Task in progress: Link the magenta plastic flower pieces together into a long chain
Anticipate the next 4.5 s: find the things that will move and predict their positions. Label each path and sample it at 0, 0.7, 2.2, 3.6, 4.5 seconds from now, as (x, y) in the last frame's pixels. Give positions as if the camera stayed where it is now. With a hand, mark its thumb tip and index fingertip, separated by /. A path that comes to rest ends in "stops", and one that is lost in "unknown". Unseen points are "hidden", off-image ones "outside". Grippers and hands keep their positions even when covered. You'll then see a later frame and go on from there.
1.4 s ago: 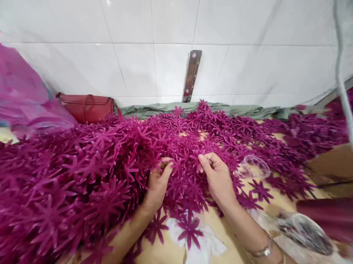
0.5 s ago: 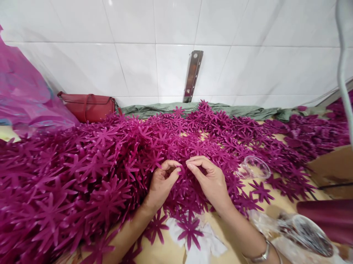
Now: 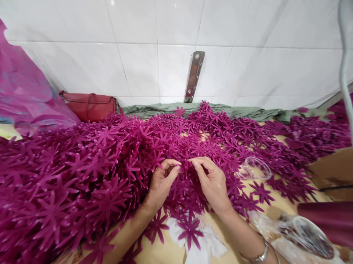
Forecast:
magenta plastic flower piece: (185, 164) (173, 160) (184, 168) stops
left hand: (179, 167)/(179, 165) (166, 161)/(170, 164) (182, 168)/(182, 168) stops
right hand: (195, 161)/(190, 162) (211, 153)/(213, 161) (187, 168)/(186, 168) (188, 165)/(188, 164) (187, 168)/(184, 165)

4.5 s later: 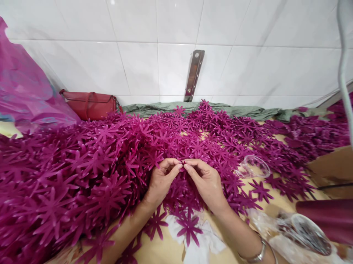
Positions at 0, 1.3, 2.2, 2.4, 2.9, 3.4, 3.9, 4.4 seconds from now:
magenta plastic flower piece: (183, 164) (177, 159) (177, 159) (177, 158) (181, 163) (183, 168) stops
magenta plastic flower piece: hidden (192, 160) (194, 157) (198, 155) hidden hidden hidden hidden
left hand: (182, 165)/(179, 165) (170, 160)/(169, 157) (170, 159)/(168, 156) (170, 159)/(168, 156) (178, 162)/(175, 161) (184, 166)/(179, 165) stops
right hand: (186, 165)/(184, 163) (196, 158)/(201, 162) (196, 157)/(197, 156) (202, 154)/(204, 154) (195, 161)/(195, 155) (186, 167)/(185, 167) stops

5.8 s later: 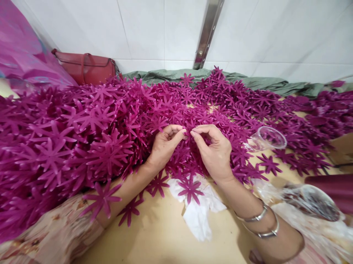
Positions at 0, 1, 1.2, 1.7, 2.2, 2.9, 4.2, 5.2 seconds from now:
magenta plastic flower piece: (188, 133) (181, 129) (181, 129) (182, 129) (186, 130) (189, 135) (182, 128) (182, 129)
left hand: (189, 131)/(184, 131) (178, 126)/(176, 127) (179, 126)/(176, 128) (179, 126)/(176, 127) (185, 130)/(182, 130) (188, 133)/(187, 133) (178, 126)/(177, 129) (178, 127)/(177, 129)
right hand: (194, 132)/(194, 134) (207, 124)/(208, 119) (210, 119)/(211, 122) (208, 123)/(209, 118) (196, 128)/(197, 123) (193, 134)/(191, 135) (204, 125)/(209, 121) (207, 124)/(205, 124)

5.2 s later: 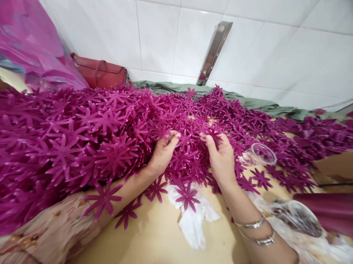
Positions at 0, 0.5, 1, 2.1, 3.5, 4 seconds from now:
magenta plastic flower piece: (184, 138) (184, 138) (184, 138) (185, 138) (192, 136) (184, 138)
left hand: (181, 136)/(179, 137) (182, 136)/(179, 137) (181, 136)/(180, 138) (182, 136)/(180, 137) (190, 142)/(189, 143) (183, 138)/(185, 140)
right hand: (207, 136)/(205, 136) (234, 132)/(230, 131) (251, 137)/(255, 154) (207, 134)/(203, 130) (195, 146)/(190, 142) (194, 150)/(184, 138)

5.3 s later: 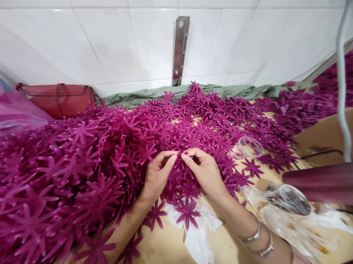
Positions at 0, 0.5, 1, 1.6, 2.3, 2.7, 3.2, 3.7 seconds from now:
magenta plastic flower piece: (180, 155) (180, 156) (181, 160) (176, 153) (172, 148) (174, 149) hidden hidden
left hand: (176, 156)/(177, 153) (177, 157)/(176, 158) (180, 161)/(176, 162) (172, 153)/(171, 154) (169, 152)/(166, 151) (174, 155)/(167, 150) (176, 157)/(173, 148) (173, 154)/(169, 156)
right hand: (182, 155)/(184, 158) (183, 155)/(187, 160) (183, 159)/(185, 165) (199, 145)/(201, 151) (197, 146)/(203, 143) (194, 148)/(200, 147) (189, 151)/(193, 153) (199, 144)/(200, 141)

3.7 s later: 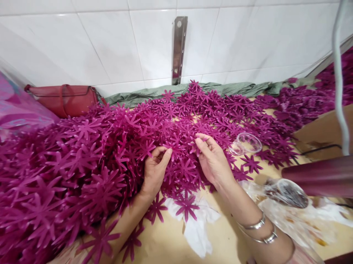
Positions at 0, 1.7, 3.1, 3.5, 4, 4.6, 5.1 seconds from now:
magenta plastic flower piece: (194, 145) (196, 135) (182, 150) (188, 147) (188, 152) (192, 145) hidden
left hand: (173, 150)/(169, 152) (169, 149)/(160, 141) (177, 157)/(171, 145) (175, 154)/(170, 144) (182, 162)/(184, 155) (169, 152)/(167, 147) (192, 171)/(193, 155)
right hand: (197, 139)/(199, 137) (199, 139)/(199, 134) (183, 152)/(182, 142) (188, 148)/(191, 150) (181, 154)/(191, 159) (190, 146)/(197, 149) (197, 142)/(197, 143)

